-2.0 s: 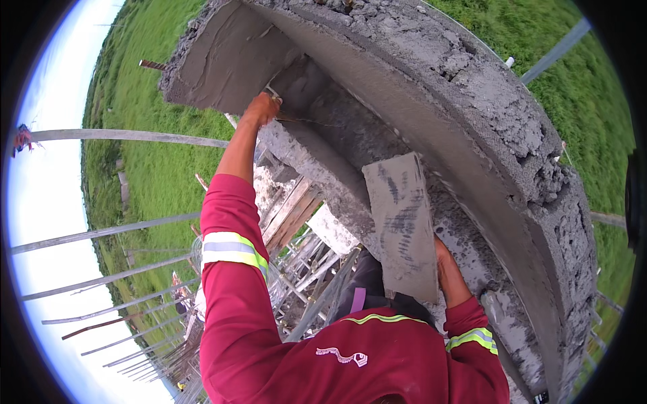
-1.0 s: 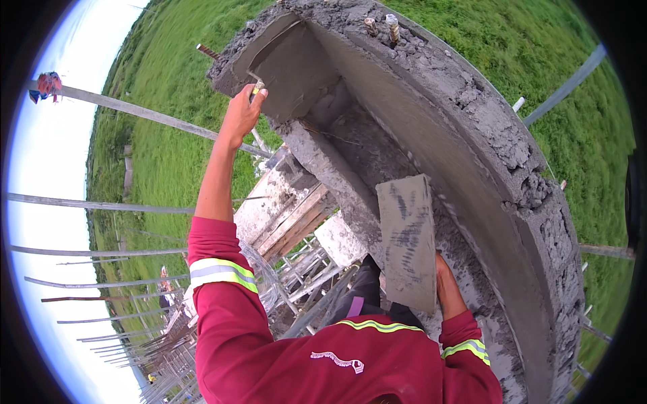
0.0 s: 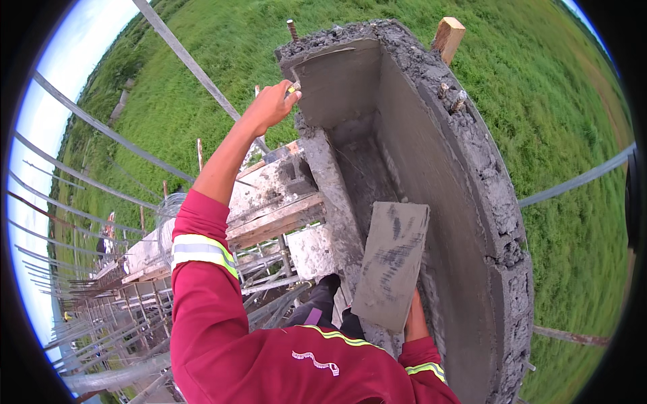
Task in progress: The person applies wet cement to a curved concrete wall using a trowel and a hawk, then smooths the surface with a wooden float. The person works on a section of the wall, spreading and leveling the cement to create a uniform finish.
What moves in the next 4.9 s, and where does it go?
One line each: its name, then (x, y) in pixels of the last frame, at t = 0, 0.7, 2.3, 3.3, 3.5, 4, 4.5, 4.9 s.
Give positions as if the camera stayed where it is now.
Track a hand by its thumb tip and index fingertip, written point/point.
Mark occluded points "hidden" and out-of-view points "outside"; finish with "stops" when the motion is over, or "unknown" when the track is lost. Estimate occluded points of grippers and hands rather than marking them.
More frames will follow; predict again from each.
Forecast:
pointed trowel with yellow handle: (313, 69) (317, 209) (304, 134) (330, 110) (317, 81) (356, 209) (300, 229) (354, 218)
rectangular wooden float: (391, 263) (356, 201) (386, 257) (388, 269) (387, 267) (378, 228) (403, 198) (402, 208)
left hand: (300, 93)/(289, 87) (280, 241)/(277, 223) (296, 158)/(287, 154) (319, 128)/(309, 124) (305, 103)/(294, 95) (319, 226)/(329, 239) (302, 266)/(298, 266) (345, 259)/(351, 260)
right hand: (383, 252)/(378, 245) (365, 197)/(363, 190) (374, 251)/(369, 248) (382, 257)/(377, 254) (382, 257)/(378, 255) (371, 234)/(368, 229) (382, 206)/(381, 201) (394, 223)/(392, 218)

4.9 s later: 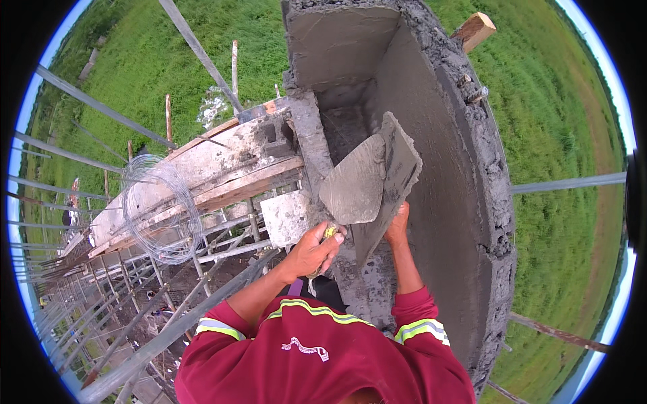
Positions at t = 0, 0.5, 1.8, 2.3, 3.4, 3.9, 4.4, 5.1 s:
pointed trowel with yellow handle: (350, 192) (368, 104) (417, 61) (407, 73) (346, 108) (345, 74) (354, 27) (360, 198)
rectangular wooden float: (392, 184) (396, 263) (390, 258) (390, 260) (386, 260) (379, 255) (375, 253) (386, 259)
left hand: (340, 235)/(343, 236) (371, 119)/(369, 123) (420, 77)/(411, 86) (398, 109)/(389, 103) (339, 130)/(330, 128) (332, 85)/(328, 78) (337, 44)/(323, 36) (360, 204)/(354, 206)
right hand: (383, 198)/(381, 192) (399, 264)/(397, 275) (396, 259)/(390, 264) (396, 262)/(390, 268) (389, 261)/(385, 267) (382, 253)/(377, 259) (380, 254)/(375, 260) (398, 261)/(396, 264)

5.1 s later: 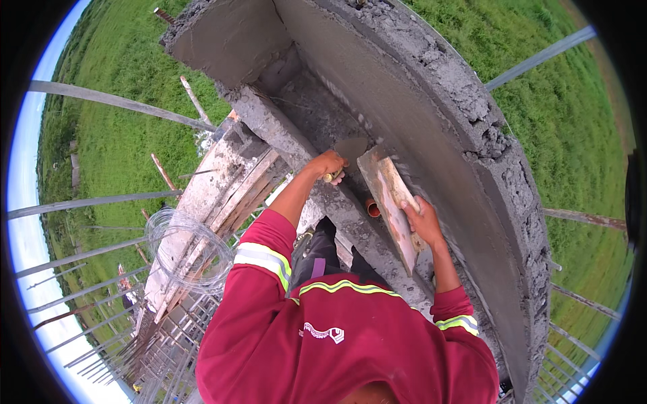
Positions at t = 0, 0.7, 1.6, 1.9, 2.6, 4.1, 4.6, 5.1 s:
rectangular wooden float: (390, 205) (241, 146) (309, 10) (309, 8) (315, 44) (247, 23) (244, 20) (260, 39)
left hand: (344, 162)/(340, 166) (252, 166)/(250, 160) (308, 21)/(292, 11) (311, 18)/(294, 9) (316, 52)/(303, 42) (266, 34)/(242, 27) (267, 33)/(246, 27) (280, 52)/(262, 45)
right hand: (402, 203)/(405, 206) (277, 200)/(272, 181) (430, 1)/(448, 23) (454, 9)/(465, 27) (456, 7)/(466, 21) outside/(434, 27) stops

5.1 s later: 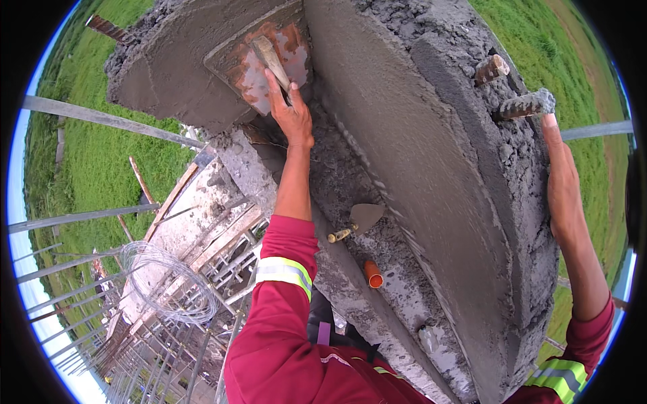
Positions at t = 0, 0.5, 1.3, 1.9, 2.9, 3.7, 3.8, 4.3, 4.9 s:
rectangular wooden float: (267, 61) (286, 97) (240, 83) (210, 74) (220, 116) (171, 138) (176, 117) (236, 34) (258, 29)
left hand: (293, 85)/(268, 70) (306, 112)/(288, 107) (242, 137)/(217, 107) (238, 90)/(238, 57) (252, 132)/(254, 113) (185, 160)/(184, 130) (183, 156)/(170, 123) (280, 59)/(240, 42) (291, 59)/(259, 40)
right hand: (551, 115)/(532, 131) (549, 124)/(541, 130) (539, 108)/(509, 139) (534, 111)/(511, 123) (536, 107)/(516, 126) (525, 102)/(496, 130) (526, 100)/(498, 130) (532, 105)/(510, 139) (539, 107)/(513, 138)

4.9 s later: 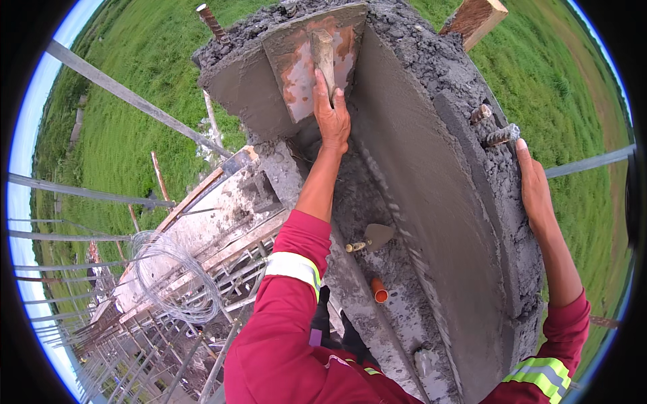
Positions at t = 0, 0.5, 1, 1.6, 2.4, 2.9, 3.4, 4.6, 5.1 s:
rectangular wooden float: (317, 61) (264, 83) (227, 127) (291, 110) (244, 78) (262, 182) (367, 270) (393, 253) (367, 223)
left hand: (339, 91)/(317, 70) (286, 114)/(265, 97) (231, 165)/(214, 139) (309, 123)/(307, 120) (273, 101)/(285, 77) (260, 213)/(258, 176) (309, 315)/(318, 295) (237, 383)/(235, 379) (241, 387)/(234, 378)
right hand: (522, 139)/(504, 165) (525, 137)/(507, 164) (517, 136)/(501, 161) (513, 131)/(502, 167) (504, 124)/(498, 163) (520, 151)/(518, 123) (382, 270)/(384, 262) (399, 252)/(388, 238) (368, 221)/(357, 213)

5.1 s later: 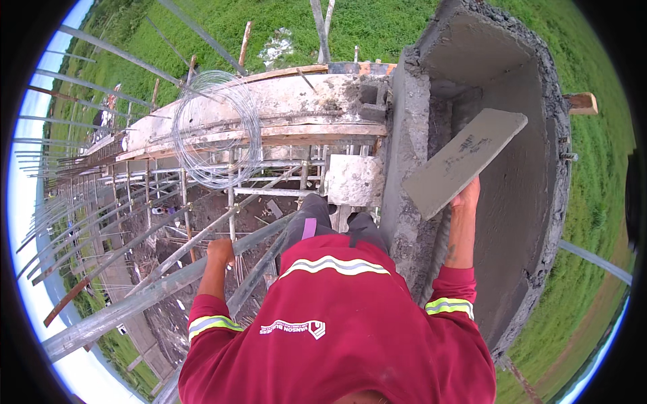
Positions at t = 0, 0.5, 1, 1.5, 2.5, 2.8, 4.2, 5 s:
rectangular wooden float: (465, 162) (459, 126) (450, 75) (473, 58) (476, 48) (438, 31) (427, 22) (443, 78)
left hand: (229, 264)/(226, 252) (335, 85)/(333, 77) outside outside outside outside outside outside
right hand: (469, 160)/(460, 152) (469, 125)/(457, 127) (460, 81)/(449, 81) (467, 70)/(479, 77) (471, 59)/(494, 68) (427, 50)/(460, 48) (411, 42)/(449, 41) (452, 82)/(438, 80)

